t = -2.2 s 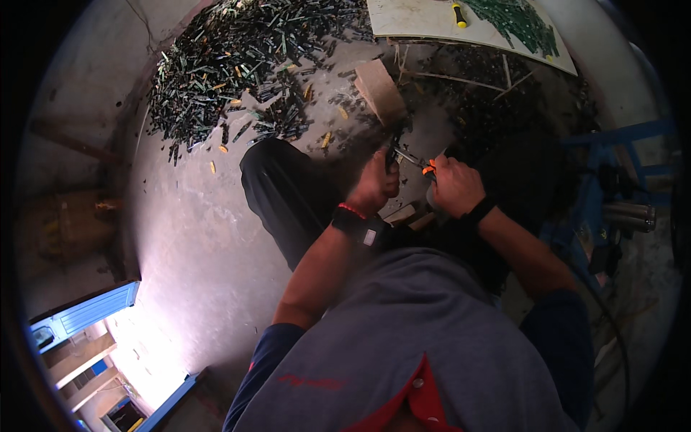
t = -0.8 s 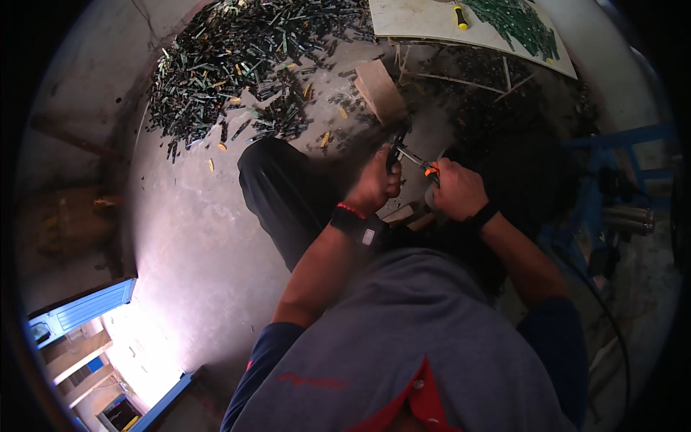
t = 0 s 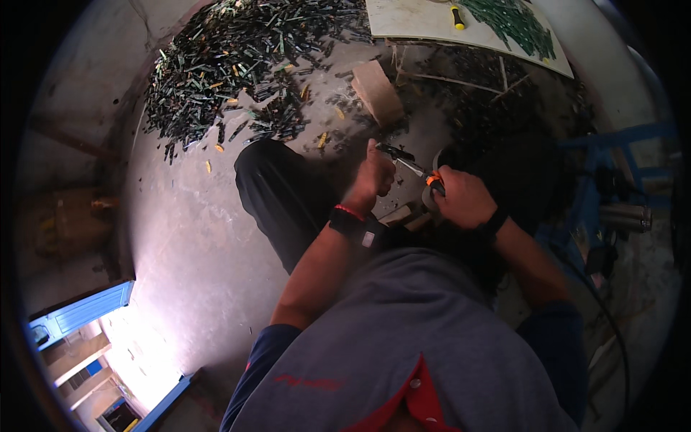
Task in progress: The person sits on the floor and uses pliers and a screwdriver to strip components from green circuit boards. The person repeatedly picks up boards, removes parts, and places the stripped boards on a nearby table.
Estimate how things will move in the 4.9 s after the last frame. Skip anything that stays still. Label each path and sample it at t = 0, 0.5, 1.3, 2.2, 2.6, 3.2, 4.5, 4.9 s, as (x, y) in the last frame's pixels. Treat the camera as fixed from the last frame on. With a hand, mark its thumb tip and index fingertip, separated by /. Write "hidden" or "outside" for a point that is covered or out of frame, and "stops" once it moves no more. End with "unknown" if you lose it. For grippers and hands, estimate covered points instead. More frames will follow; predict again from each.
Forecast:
orange and black needle-nose pliers: (431, 179) (432, 182) (435, 180) (430, 184) (415, 193) (409, 202) (432, 127) (425, 120)
narrow dark circuit board: (393, 151) (402, 167) (406, 164) (405, 155) (391, 156) (387, 155) (396, 150) (405, 159)
left hand: (371, 141)/(388, 174) (378, 145)/(383, 175) (386, 155)/(387, 183) (390, 153)/(386, 179) (381, 155)/(388, 168) (387, 149)/(385, 164) (400, 155)/(393, 178) (401, 159)/(402, 185)
right hand: (439, 192)/(440, 180) (445, 194)/(449, 184) (447, 190)/(450, 182) (438, 199)/(444, 195) (415, 212)/(417, 218) (415, 216)/(408, 220) (425, 145)/(423, 142) (411, 137)/(415, 135)

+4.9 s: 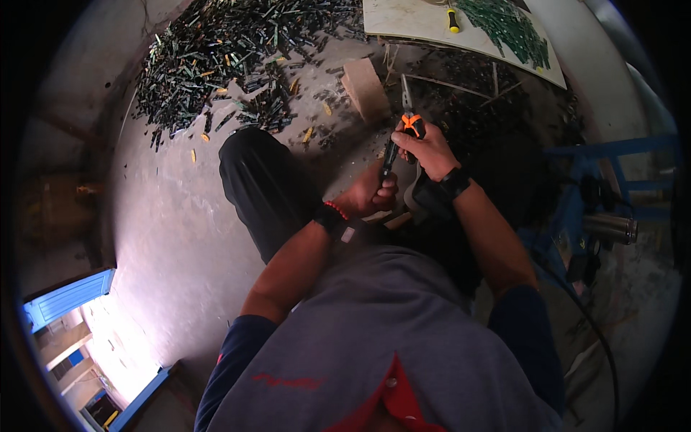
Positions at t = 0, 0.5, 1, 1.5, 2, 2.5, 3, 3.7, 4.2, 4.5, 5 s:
orange and black needle-nose pliers: (411, 120) (416, 129) (418, 140) (408, 169) (403, 170) (394, 172) (391, 174) (394, 174) (396, 166) stops
narrow dark circuit board: (389, 158) (391, 164) (380, 153) (375, 152) (377, 151) (375, 152) (368, 153) (364, 152) (359, 148) (363, 148) (365, 146)
left hand: (384, 157)/(384, 184) (384, 151)/(396, 172) (374, 143)/(379, 170) (367, 140)/(374, 165) (369, 140)/(377, 170) (373, 144)/(378, 174) (367, 146)/(376, 174) (359, 143)/(363, 172) (353, 136)/(360, 159) (357, 137)/(363, 164) (363, 138)/(369, 168)
right hand: (396, 136)/(400, 134) (403, 138)/(402, 142) (408, 153)/(412, 154) (406, 183)/(416, 176) (399, 183)/(411, 180) (388, 188)/(400, 186) (386, 187)/(394, 183) (396, 189)/(395, 184) (399, 182)/(405, 171) stops

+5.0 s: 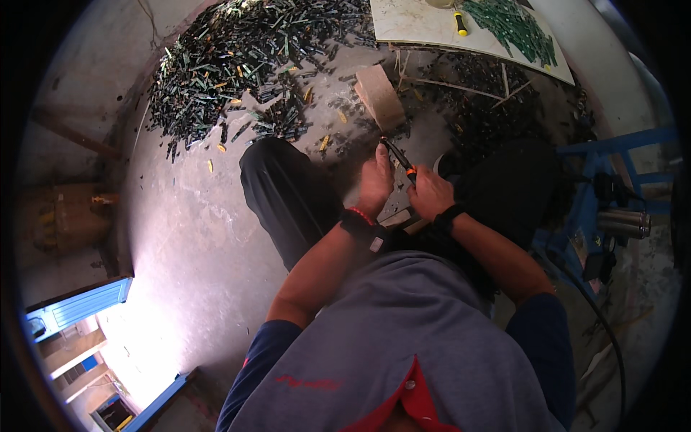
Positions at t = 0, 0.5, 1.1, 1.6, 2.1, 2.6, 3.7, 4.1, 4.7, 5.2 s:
orange and black needle-nose pliers: (410, 172) (408, 174) (414, 164) (419, 166) (411, 169) (407, 170) (423, 152) (419, 157) (410, 167) (407, 169)
narrow dark circuit board: (383, 152) (383, 153) (379, 160) (375, 150) (382, 150) (382, 148) (364, 153) (370, 150) (375, 149) (379, 146)
left hand: (381, 145)/(388, 174) (382, 148)/(391, 176) (371, 148)/(379, 175) (369, 140)/(377, 169) (377, 142)/(383, 170) (382, 147)/(389, 171) (359, 144)/(364, 168) (362, 140)/(370, 169) (364, 139)/(379, 160) (371, 140)/(383, 172)
right hand: (413, 187)/(421, 178) (410, 188)/(417, 179) (421, 172)/(424, 160) (421, 189)/(415, 186) (413, 185)/(421, 174) (409, 185)/(417, 175) (427, 161)/(429, 147) (417, 174)/(414, 169) (413, 181)/(414, 166) (407, 183)/(413, 170)

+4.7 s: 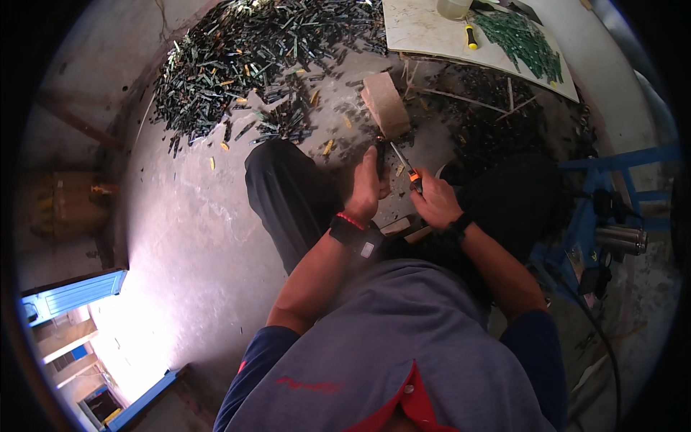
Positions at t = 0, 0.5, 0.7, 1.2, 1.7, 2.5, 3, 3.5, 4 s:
left hand: (370, 146)/(383, 168) (377, 147)/(387, 180) (376, 148)/(386, 180) (385, 152)/(390, 173) (390, 154)/(390, 173) (376, 157)/(381, 188) (376, 148)/(384, 179) (379, 149)/(385, 179) (388, 152)/(388, 171)
right hand: (416, 191)/(417, 176) (410, 192)/(416, 179) (412, 192)/(417, 181) (409, 193)/(416, 184) (404, 196)/(406, 186) (410, 191)/(414, 181) (414, 191)/(420, 181) (410, 191)/(418, 181) (406, 195)/(412, 186)

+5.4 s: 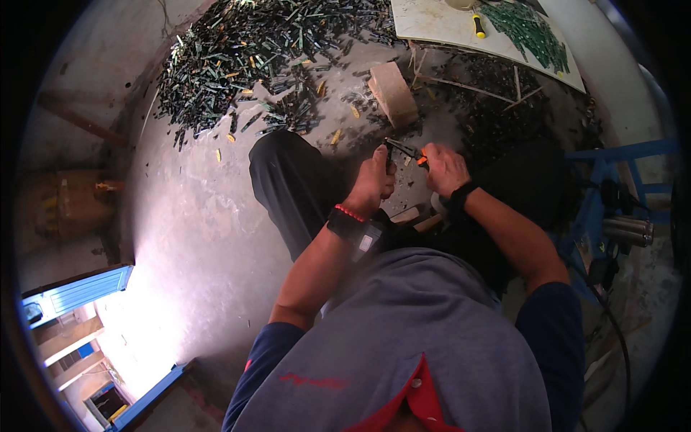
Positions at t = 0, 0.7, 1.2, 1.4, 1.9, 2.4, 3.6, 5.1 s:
orange and black needle-nose pliers: (422, 160) (419, 164) (418, 164) (416, 165) (414, 170) (415, 172) (418, 166) (412, 166)
narrow dark circuit board: (388, 156) (389, 140) (392, 138) (394, 139) (397, 141) (395, 144) (383, 144) (390, 143)
left hand: (382, 145)/(389, 170) (384, 134)/(391, 164) (392, 139)/(397, 165) (395, 140)/(399, 161) (402, 143)/(400, 160) (399, 145)/(399, 164) (383, 136)/(386, 155) (395, 143)/(395, 165)
right hand: (427, 168)/(429, 154) (421, 178)/(424, 163) (418, 178)/(424, 166) (417, 180)/(422, 168) (410, 188)/(412, 182) (412, 183)/(411, 177) (420, 179)/(422, 168) (412, 178)/(416, 168)

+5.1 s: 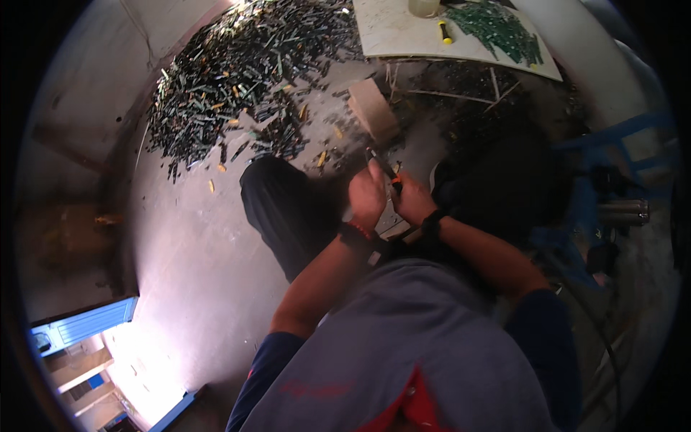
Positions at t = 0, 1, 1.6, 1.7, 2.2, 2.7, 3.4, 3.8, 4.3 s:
orange and black needle-nose pliers: (395, 180) (422, 174) (419, 181) (415, 185) (408, 183) (403, 184) (402, 186) (407, 179) (408, 183)
narrow dark circuit board: (370, 161) (378, 178) (373, 165) (371, 164) (373, 162) (375, 162) (380, 165) (370, 169) (366, 161)
left hand: (374, 161)/(378, 181) (380, 181)/(370, 197) (368, 163)/(372, 184) (367, 162)/(372, 181) (372, 163)/(379, 186) (378, 164)/(376, 183) (383, 167)/(378, 184) (376, 170)/(373, 191) (365, 158)/(366, 183)
right hand: (396, 193)/(399, 182) (434, 171)/(432, 166) (421, 198)/(425, 199) (420, 199)/(424, 198) (413, 196)/(416, 192) (406, 198)/(411, 196) (402, 205)/(406, 210) (417, 187)/(416, 178) (409, 194)/(413, 188)

